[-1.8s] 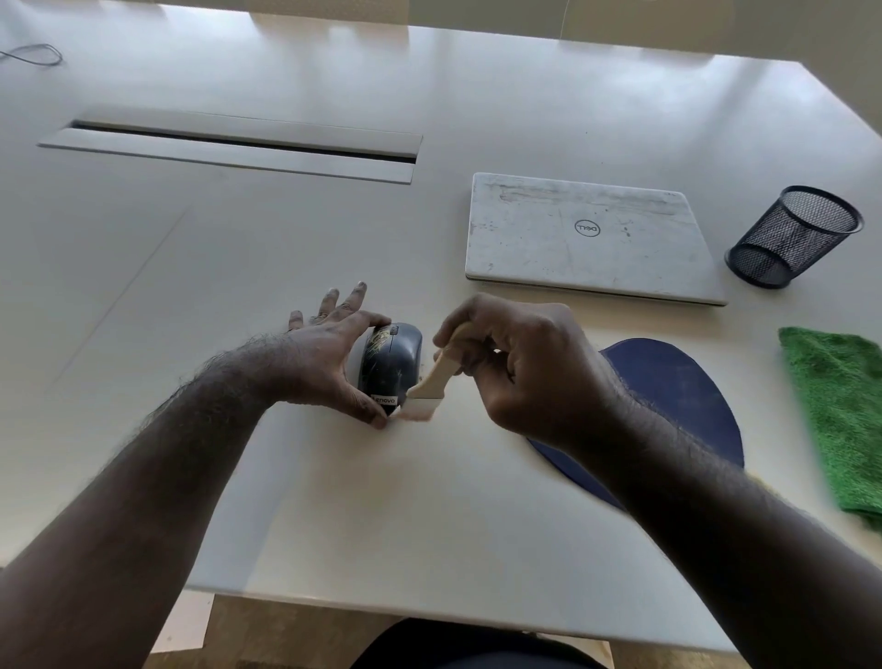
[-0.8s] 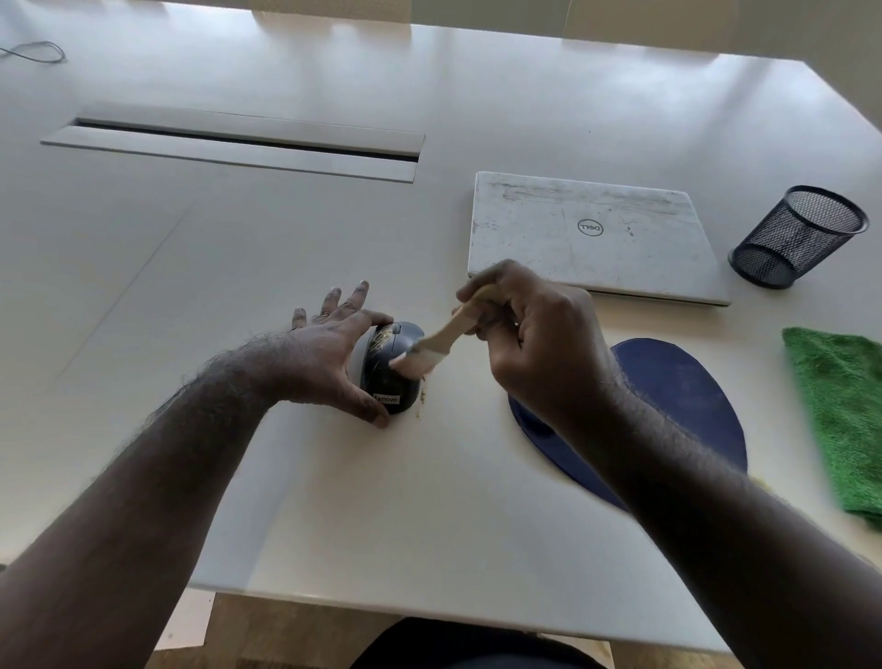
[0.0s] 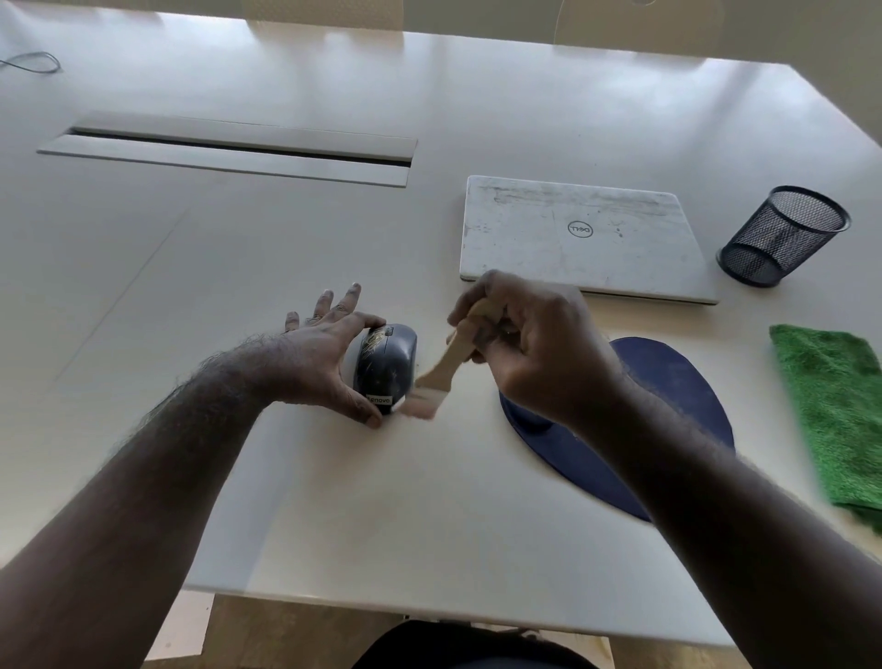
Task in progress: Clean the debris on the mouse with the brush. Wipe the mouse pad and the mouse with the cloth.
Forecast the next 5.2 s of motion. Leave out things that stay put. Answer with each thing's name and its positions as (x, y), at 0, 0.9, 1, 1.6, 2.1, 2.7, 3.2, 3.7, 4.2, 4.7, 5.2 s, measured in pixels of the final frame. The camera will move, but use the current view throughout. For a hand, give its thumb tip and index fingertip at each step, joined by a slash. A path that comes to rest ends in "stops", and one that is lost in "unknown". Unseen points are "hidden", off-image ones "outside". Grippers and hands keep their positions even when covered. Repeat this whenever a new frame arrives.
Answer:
small wooden-handled brush: (446, 367) outside outside (828, 210) (807, 229) (797, 236) stops
green cloth: (836, 412) (836, 412) (836, 412) (836, 412) (836, 412) (807, 430) (821, 431) (728, 419) (645, 476) (649, 529) (644, 507)
left hand: (379, 426)/(385, 323) (541, 346)/(532, 302) (538, 350)/(529, 310) (544, 357)/(528, 309) (537, 358)/(522, 310) (535, 359)/(526, 312) (535, 357)/(526, 311) (534, 361)/(543, 321) stops
right hand: (473, 321)/(456, 317) outside outside outside/(864, 176) outside (784, 382)/(821, 339) (853, 388)/(820, 343) (677, 362)/(620, 336) (601, 384)/(563, 368) (577, 410)/(561, 412) (579, 394)/(565, 395)

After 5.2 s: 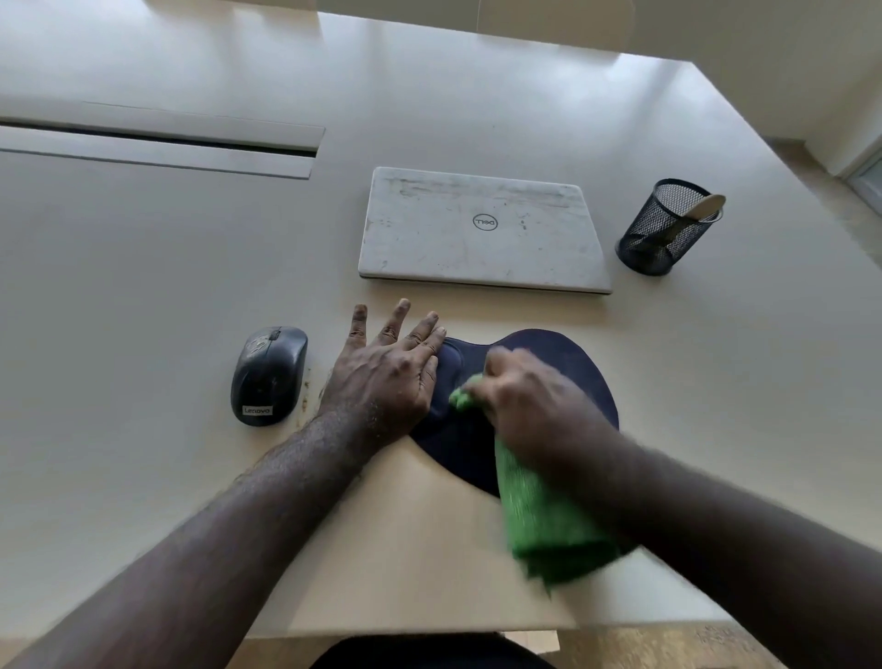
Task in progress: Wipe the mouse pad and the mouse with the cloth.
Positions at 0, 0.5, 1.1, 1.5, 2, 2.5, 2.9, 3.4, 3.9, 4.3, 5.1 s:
green cloth: (537, 497) (533, 476) (537, 527) (514, 484) (510, 453) (517, 465) (498, 466) (509, 538) (528, 582) (547, 536) (601, 621)
right hand: (470, 391)/(459, 392) (484, 368)/(484, 381) (472, 382)/(473, 389) (467, 358)/(469, 368) (484, 329)/(481, 339) (487, 354)/(476, 362) (478, 354)/(472, 365) (459, 401)/(457, 412) (482, 447)/(455, 435) (533, 403)/(504, 391) (563, 487)/(537, 482)

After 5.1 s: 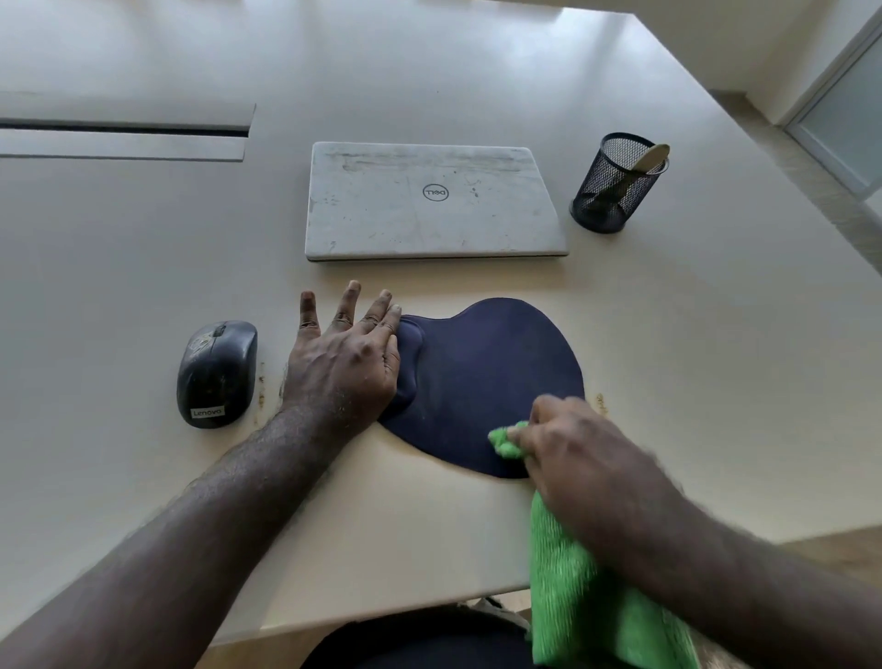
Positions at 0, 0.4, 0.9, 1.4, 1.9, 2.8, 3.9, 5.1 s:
green cloth: (579, 572) (507, 580) (489, 469) (497, 535) (488, 422) (536, 422) (521, 433) (513, 443)
right hand: (533, 450)/(509, 449) (440, 423)/(428, 434) (451, 340)/(446, 350) (423, 398)/(430, 408) (470, 306)/(461, 317) (496, 399)/(465, 327) (481, 428)/(422, 364) (477, 383)/(442, 328)

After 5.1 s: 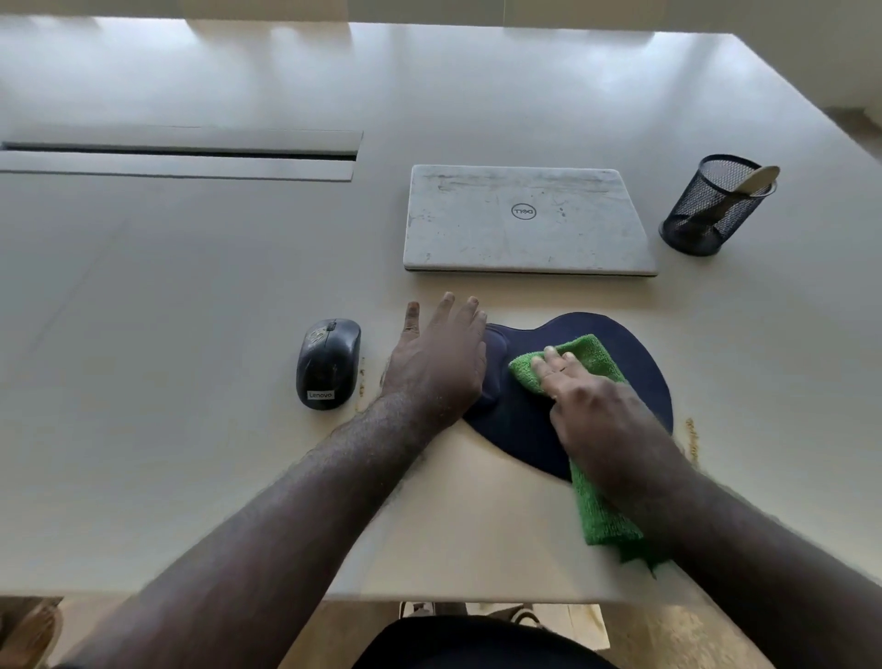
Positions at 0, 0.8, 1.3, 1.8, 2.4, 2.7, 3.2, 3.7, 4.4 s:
green cloth: (595, 455) (405, 390) (401, 393) (391, 393) (391, 401) (392, 362) (413, 430) (387, 415) (408, 389)
left hand: (477, 342)/(478, 304) (325, 413)/(311, 304) (325, 413)/(313, 309) (328, 412)/(321, 307) (328, 412)/(322, 303) (327, 412)/(325, 309) (327, 413)/(329, 312) (327, 414)/(319, 307) (326, 414)/(305, 304)
right hand: (561, 393)/(529, 338) (358, 306)/(338, 309) (306, 331)/(307, 327) (335, 392)/(306, 397) (318, 360)/(289, 359) (364, 385)/(318, 379) (368, 379)/(321, 351) (328, 381)/(303, 381) (335, 322)/(304, 323)

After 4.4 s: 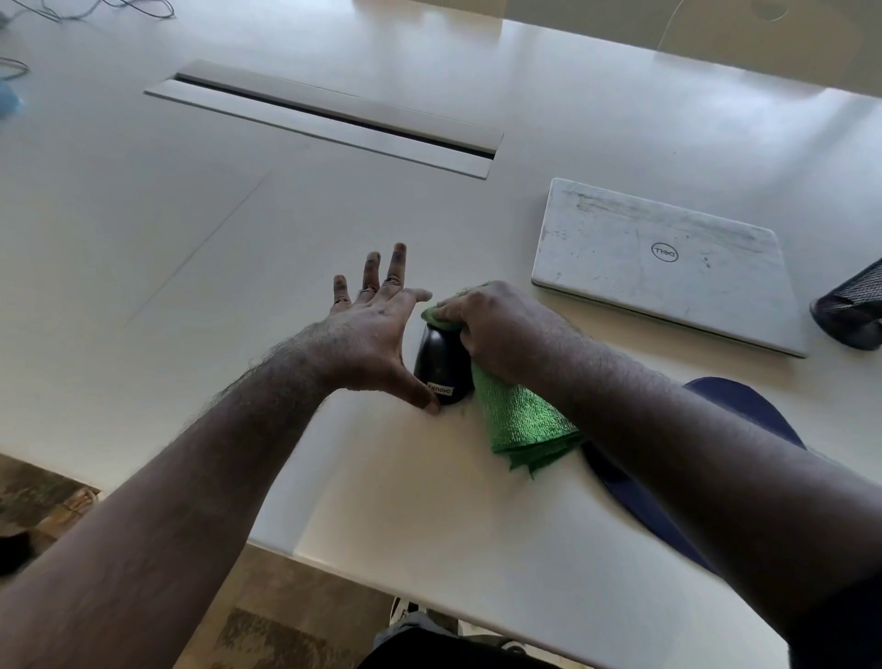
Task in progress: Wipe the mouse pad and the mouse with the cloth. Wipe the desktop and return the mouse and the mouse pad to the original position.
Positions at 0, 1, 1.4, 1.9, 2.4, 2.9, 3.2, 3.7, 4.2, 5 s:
green cloth: (517, 407) (527, 404) (535, 408) (533, 410) (528, 421) hidden outside outside outside outside
dark blue mouse pad: (696, 466) (696, 466) (696, 466) (696, 466) (696, 466) (696, 466) (696, 466) (721, 478) (721, 481) (709, 397)
black computer mouse: (444, 361) (457, 351) (453, 355) (450, 355) (444, 356) (465, 357) stops
left hand: (436, 411)/(430, 293) (446, 392)/(454, 301) (449, 396)/(461, 299) (451, 393)/(450, 299) (450, 396)/(447, 299) (523, 350)/(507, 269) (621, 401)/(617, 361) (629, 418)/(590, 392) (631, 418)/(605, 390) (629, 322)/(621, 318)
right hand: (462, 320)/(428, 313) (509, 315)/(478, 310) (487, 331)/(452, 313) (490, 348)/(466, 298) (472, 335)/(439, 302) (869, 331)/(860, 259) outside outside outside (787, 337)/(779, 344)

